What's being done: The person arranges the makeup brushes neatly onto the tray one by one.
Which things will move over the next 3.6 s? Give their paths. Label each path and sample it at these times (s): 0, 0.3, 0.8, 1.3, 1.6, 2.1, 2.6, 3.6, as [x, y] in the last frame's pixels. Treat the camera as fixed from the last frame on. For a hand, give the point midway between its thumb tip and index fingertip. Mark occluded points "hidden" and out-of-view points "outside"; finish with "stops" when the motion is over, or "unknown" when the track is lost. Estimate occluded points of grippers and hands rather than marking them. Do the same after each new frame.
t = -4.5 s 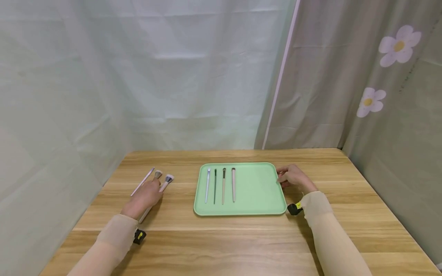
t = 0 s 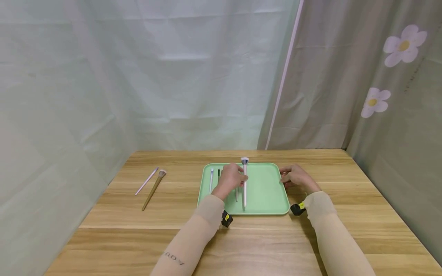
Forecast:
left hand: [239, 176] [240, 179] [241, 184] [241, 184] [241, 185] [241, 181] [234, 164] [191, 161]

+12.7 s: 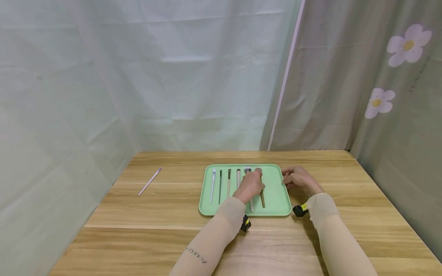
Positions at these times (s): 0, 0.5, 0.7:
left hand: [256, 181] [246, 166] [237, 160]

